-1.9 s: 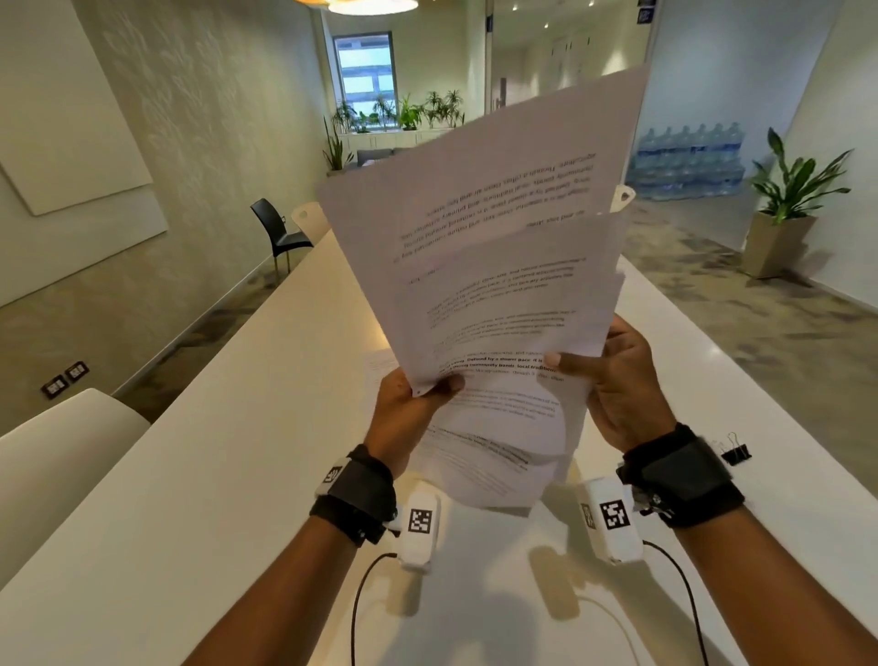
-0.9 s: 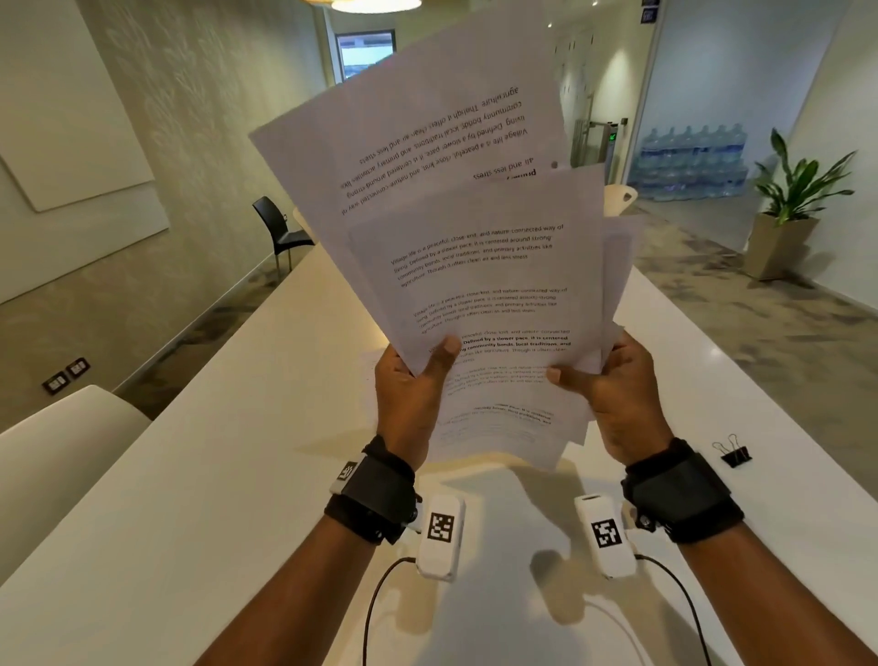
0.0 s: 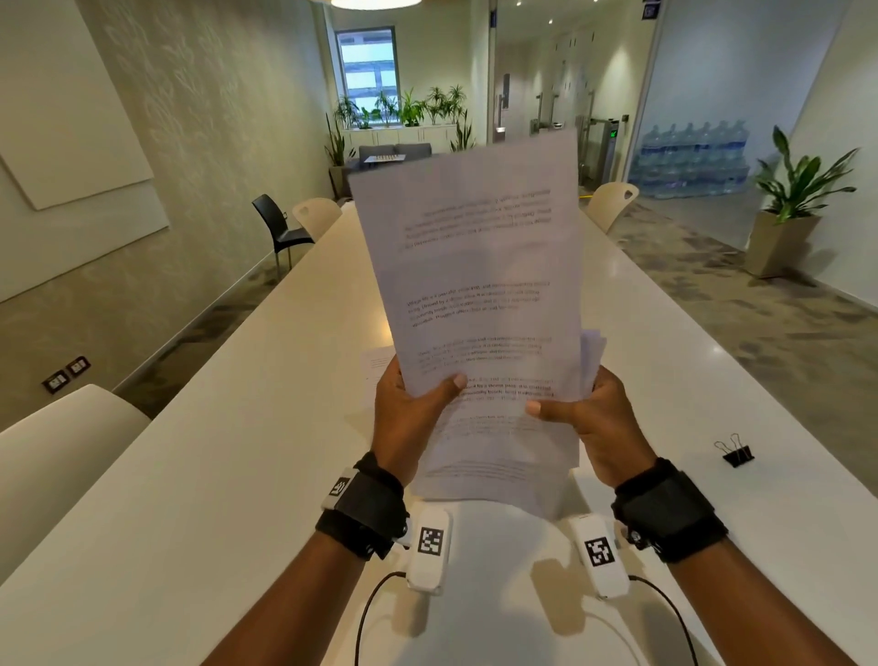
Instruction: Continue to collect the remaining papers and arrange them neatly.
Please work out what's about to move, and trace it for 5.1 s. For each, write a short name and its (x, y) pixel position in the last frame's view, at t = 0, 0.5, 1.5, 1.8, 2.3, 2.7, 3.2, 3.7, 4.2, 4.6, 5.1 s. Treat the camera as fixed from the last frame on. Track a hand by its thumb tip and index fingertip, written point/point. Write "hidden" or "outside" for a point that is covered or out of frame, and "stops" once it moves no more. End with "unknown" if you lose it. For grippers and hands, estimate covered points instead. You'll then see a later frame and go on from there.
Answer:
stack of printed papers: (483, 330) (504, 413) (428, 414) (274, 420) (196, 455) (239, 446) (306, 425) (340, 434) (364, 437) (379, 432) (386, 412)
few loose printed sheets: (379, 371) (379, 371) (379, 371) (379, 371) (390, 365) (352, 359) (67, 363) (48, 419) (142, 425) (151, 430) hidden
left hand: (460, 380)/(442, 351) (460, 409)/(448, 382) (389, 440)/(381, 418) (256, 453)/(243, 435) (179, 492)/(158, 477) (214, 473)/(201, 461) (290, 450)/(288, 432) (306, 432)/(317, 425) (308, 430)/(317, 413) (314, 425)/(328, 407) (334, 406)/(340, 388)
right hand: (532, 408)/(542, 366) (541, 419)/(554, 383) (474, 391)/(476, 386) (395, 400)/(416, 394) (371, 435)/(403, 406) (418, 405)/(413, 394) (385, 410)/(362, 390) (358, 506)/(347, 480) (441, 402)/(453, 389) (457, 385)/(457, 350) (437, 398)/(446, 374)

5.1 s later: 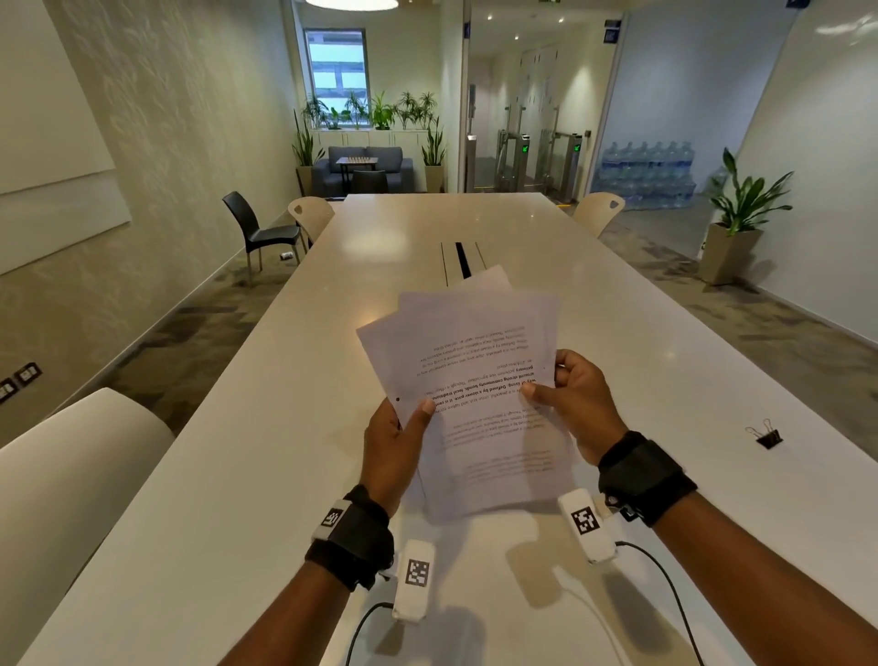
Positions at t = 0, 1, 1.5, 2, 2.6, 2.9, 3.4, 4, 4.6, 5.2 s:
stack of printed papers: (477, 405) (500, 410) (499, 418) (497, 417) (498, 411) (510, 405) (522, 409) (500, 443) (497, 446) (490, 378)
left hand: (428, 400)/(427, 383) (457, 384)/(441, 357) (464, 421)/(449, 396) (461, 432)/(449, 407) (453, 443)/(447, 416) (441, 422)/(443, 401) (427, 421)/(418, 401) (443, 436)/(432, 414) (446, 451)/(435, 425) (438, 415)/(435, 396)
right hand: (527, 390)/(534, 367) (541, 409)/(559, 372) (530, 454)/(543, 414) (526, 450)/(537, 416) (556, 413)/(561, 378) (598, 354)/(599, 339) (603, 382)/(606, 365) (567, 448)/(572, 422) (545, 479)/(549, 444) (570, 405)/(568, 377)

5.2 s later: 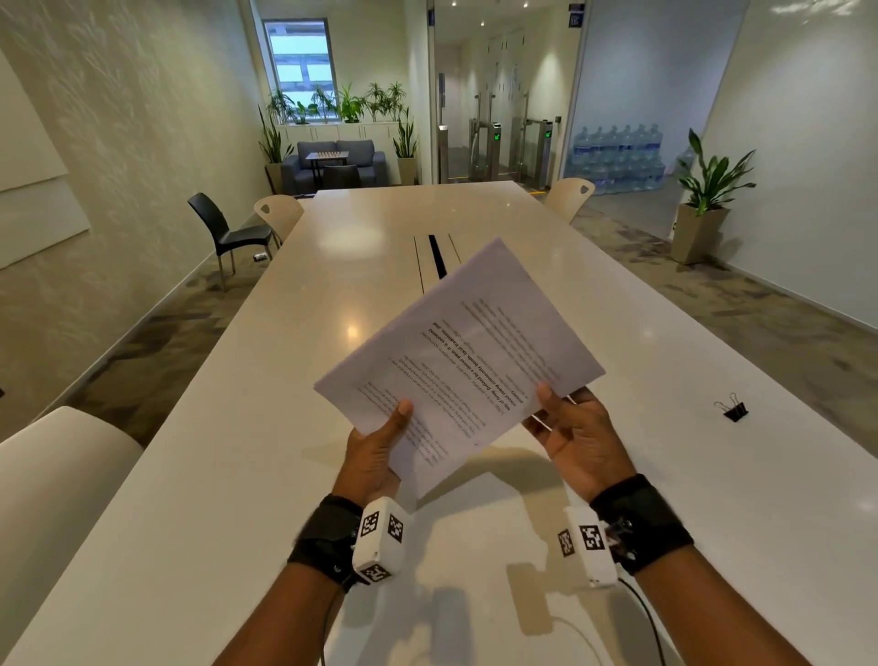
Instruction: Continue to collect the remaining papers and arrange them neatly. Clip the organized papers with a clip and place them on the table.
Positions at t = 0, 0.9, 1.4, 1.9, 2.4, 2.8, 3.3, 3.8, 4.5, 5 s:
stack of printed papers: (460, 371) (488, 411) (488, 415) (493, 413) (515, 447) (524, 446) (521, 449) (519, 449) (495, 452) (491, 458)
black binder clip: (735, 411) (735, 411) (735, 411) (735, 411) (735, 411) (735, 411) (732, 410) (691, 404) (519, 377) (465, 366)
left hand: (410, 412)/(407, 392) (435, 409)/(440, 389) (462, 410)/(457, 389) (468, 410)/(462, 389) (479, 387)/(484, 379) (492, 396)/(495, 398) (486, 403)/(491, 405) (486, 399)/(493, 399) (464, 397)/(470, 396) (453, 398)/(459, 400)
right hand: (539, 393)/(537, 365) (529, 407)/(529, 380) (512, 428)/(516, 398) (516, 435)/(520, 407) (568, 455)/(562, 429) (666, 402)/(673, 399) (746, 394)/(731, 390) (699, 403)/(703, 402) (528, 360)/(515, 358) (470, 353)/(463, 355)

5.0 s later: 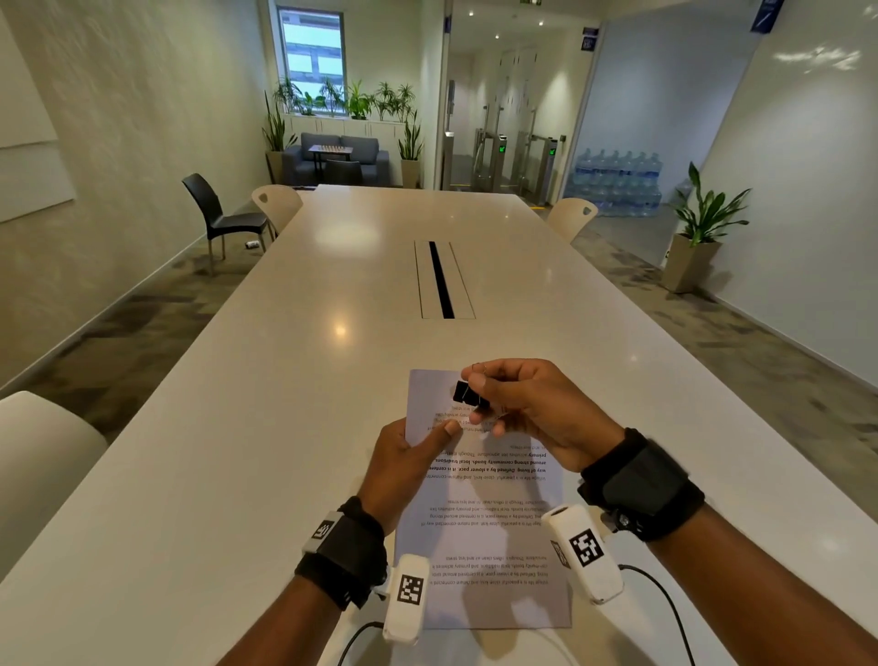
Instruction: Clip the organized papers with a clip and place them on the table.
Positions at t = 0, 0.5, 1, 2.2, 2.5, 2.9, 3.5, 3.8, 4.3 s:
stack of printed papers: (486, 492) (482, 495) (478, 494) (481, 503) (463, 473) (416, 386) (380, 328) stops
black binder clip: (469, 394) (469, 391) (460, 368) (454, 380) (410, 355) (345, 284) (346, 283) (356, 294) (355, 288)
left hand: (451, 424)/(456, 425) (449, 426)/(455, 424) (449, 424)/(456, 424) (463, 429)/(464, 427) (430, 411)/(441, 410) (376, 331)/(386, 332) (344, 355)/(346, 361) (340, 362)/(331, 357) (343, 359)/(333, 356)
right hand: (475, 380)/(466, 380) (476, 382)/(470, 367) (472, 367)/(470, 341) (471, 374)/(454, 338) (501, 348)/(503, 302) (474, 440)/(468, 416) (422, 364)/(421, 353) (415, 360)/(417, 361) (407, 373)/(411, 358)

